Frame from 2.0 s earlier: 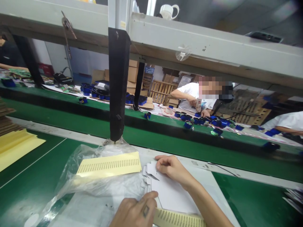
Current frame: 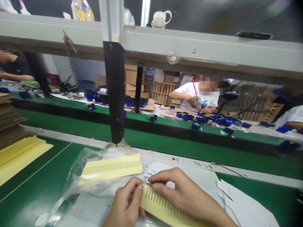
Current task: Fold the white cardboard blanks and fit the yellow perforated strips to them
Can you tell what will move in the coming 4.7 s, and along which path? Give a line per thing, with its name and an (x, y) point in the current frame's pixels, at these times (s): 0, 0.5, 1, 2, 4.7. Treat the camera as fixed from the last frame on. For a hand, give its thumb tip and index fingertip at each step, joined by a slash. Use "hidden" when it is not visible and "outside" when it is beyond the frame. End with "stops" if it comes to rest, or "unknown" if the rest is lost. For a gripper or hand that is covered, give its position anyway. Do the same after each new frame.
yellow perforated strip: (173, 211) (166, 189) (166, 187) (180, 216) hidden
white cardboard blank: (171, 184) (171, 184) (171, 184) (173, 188) (267, 218)
left hand: (144, 182)/(146, 194) (142, 177)/(145, 188) (140, 178)/(145, 186) (147, 206)/(153, 208) unknown
right hand: (153, 188)/(144, 193) (149, 184)/(144, 186) (150, 184)/(143, 180) (162, 162)/(164, 168) (183, 162)/(178, 155)

